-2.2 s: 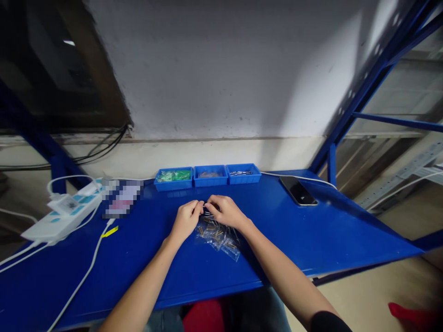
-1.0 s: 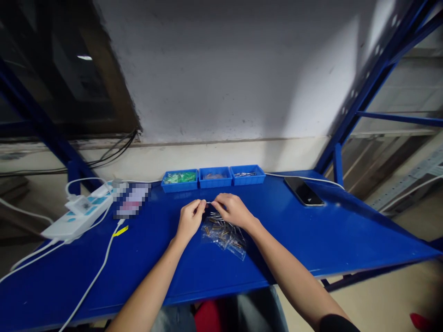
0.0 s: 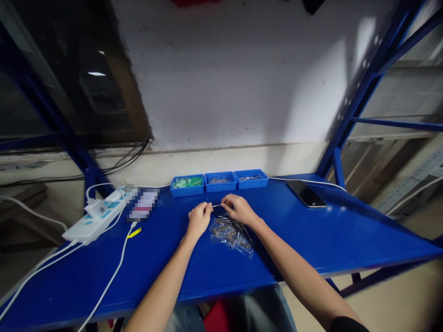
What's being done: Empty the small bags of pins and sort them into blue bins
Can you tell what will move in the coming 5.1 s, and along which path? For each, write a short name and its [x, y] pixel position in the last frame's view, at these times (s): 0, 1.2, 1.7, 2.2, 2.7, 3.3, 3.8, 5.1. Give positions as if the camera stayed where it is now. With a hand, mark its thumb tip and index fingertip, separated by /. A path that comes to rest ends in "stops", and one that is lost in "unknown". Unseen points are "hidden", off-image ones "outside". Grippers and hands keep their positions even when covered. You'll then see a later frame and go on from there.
silver rivet pin: [216, 206] [218, 204] [221, 193] hidden hidden hidden hidden hidden
left hand: [210, 204]/[212, 213] [217, 205]/[218, 204] [208, 203]/[213, 210] [216, 216]/[219, 219] [211, 210]/[213, 213] [210, 203]/[212, 205] [209, 202]/[209, 209] [209, 207]/[211, 210]
right hand: [223, 206]/[222, 206] [224, 200]/[225, 206] [230, 197]/[227, 201] [234, 194]/[236, 189] [218, 211]/[217, 207] [221, 204]/[222, 210] [217, 208]/[217, 212] [217, 209]/[215, 204]

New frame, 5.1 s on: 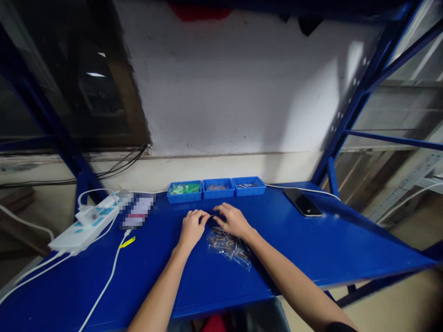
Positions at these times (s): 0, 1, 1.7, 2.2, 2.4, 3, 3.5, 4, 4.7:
small clear bag of brass pins: hidden hidden [208, 233] [211, 209] [216, 215] [206, 215] [213, 211] [208, 212] [211, 207]
left hand: [206, 215]/[208, 219] [207, 211]/[208, 222] [207, 229]/[208, 226] [202, 209]/[206, 208] [212, 214]/[216, 216] [206, 210]/[208, 214] [212, 218]/[218, 218] [204, 206]/[208, 213] [208, 208]/[213, 214]
right hand: [214, 218]/[212, 212] [217, 214]/[216, 216] [245, 196]/[250, 193] [220, 200]/[216, 212] [219, 202]/[220, 207] [210, 223]/[202, 223] [216, 208]/[214, 212] [215, 216]/[209, 216] [217, 213]/[211, 209]

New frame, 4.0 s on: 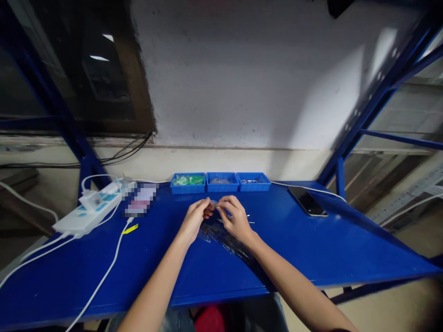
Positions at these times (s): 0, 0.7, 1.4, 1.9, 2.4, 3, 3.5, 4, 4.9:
small clear bag of brass pins: [214, 204] [216, 199] [223, 196] [227, 179] hidden hidden hidden hidden hidden
small clear bag of brass pins: hidden hidden hidden [214, 224] [209, 219] [217, 202] [214, 202] [220, 218] hidden
small clear bag of brass pins: hidden hidden hidden hidden hidden hidden hidden [205, 213] [204, 224]
left hand: [210, 198]/[213, 205] [214, 200]/[218, 207] [215, 207]/[219, 201] [209, 217]/[207, 217] [209, 217]/[206, 210] [212, 207]/[217, 211] [209, 203]/[211, 207] [214, 218]/[222, 223] [203, 220]/[204, 212]
right hand: [220, 209]/[215, 208] [222, 206]/[216, 202] [228, 196]/[228, 199] [241, 187]/[240, 177] [230, 203]/[225, 195] [220, 199]/[220, 198] [220, 212]/[214, 209] [230, 218]/[222, 217] [269, 240]/[265, 241]

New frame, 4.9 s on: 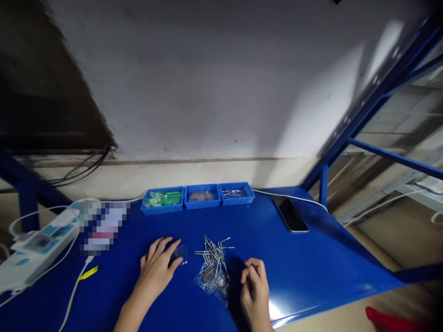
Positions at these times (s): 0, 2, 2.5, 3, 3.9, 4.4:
small clear bag of brass pins: [180, 255] [215, 187] [166, 177] [186, 180] [206, 183] [207, 185]
left hand: [178, 251]/[181, 238] [195, 187]/[202, 186] [170, 181]/[167, 181] [177, 181]/[175, 174] [199, 187]/[207, 185] [202, 188]/[204, 183]
right hand: [246, 276]/[241, 281] [224, 183]/[220, 181] unknown

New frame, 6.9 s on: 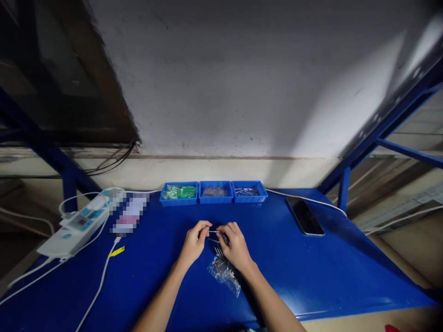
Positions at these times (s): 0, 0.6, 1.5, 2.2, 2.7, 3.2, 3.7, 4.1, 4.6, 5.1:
silver rivet pin: hidden hidden [217, 243] [212, 231] [210, 233] [273, 195] hidden hidden hidden hidden
silver rivet pin: hidden hidden hidden hidden hidden hidden [213, 230] [213, 229] [223, 215] hidden
left hand: [207, 227]/[210, 227] [210, 228]/[209, 237] [209, 240]/[213, 243] [204, 226]/[206, 234] [205, 225]/[204, 241] [214, 235]/[218, 234] [207, 227]/[211, 229] [209, 228]/[210, 232] [209, 228]/[213, 229] [214, 233]/[215, 236]
right hand: [220, 233]/[217, 234] [220, 233]/[218, 231] [244, 213]/[244, 212] [217, 232]/[216, 229] [217, 231]/[216, 234] [278, 209]/[281, 204] [216, 231]/[214, 230] [217, 228]/[217, 232] [231, 223]/[229, 225] [244, 208]/[244, 208]

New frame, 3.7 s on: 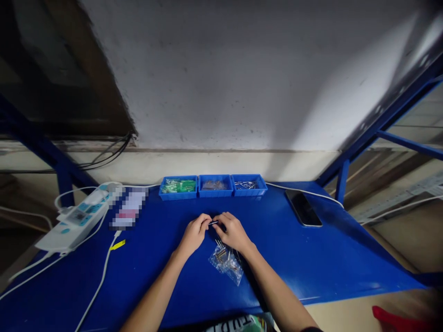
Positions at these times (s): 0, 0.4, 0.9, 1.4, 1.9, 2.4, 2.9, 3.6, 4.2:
silver rivet pin: [213, 222] [213, 221] [223, 207] hidden hidden hidden hidden hidden hidden
silver rivet pin: hidden hidden hidden [221, 230] [213, 220] [269, 188] hidden hidden hidden
silver rivet pin: hidden hidden hidden hidden hidden hidden hidden [218, 243] [212, 225]
left hand: [207, 220]/[211, 222] [209, 221]/[210, 224] [209, 220]/[213, 222] [214, 226]/[215, 229] [207, 216]/[209, 223] [214, 238]/[216, 239] [205, 216]/[206, 224] [214, 242]/[218, 241] [207, 219]/[208, 224]
right hand: [215, 224]/[213, 222] [217, 221]/[217, 225] [231, 216]/[229, 218] [244, 200]/[243, 201] [219, 217]/[220, 223] [270, 199]/[271, 197] [213, 227]/[211, 220] [266, 210]/[264, 208] [223, 215]/[223, 209]

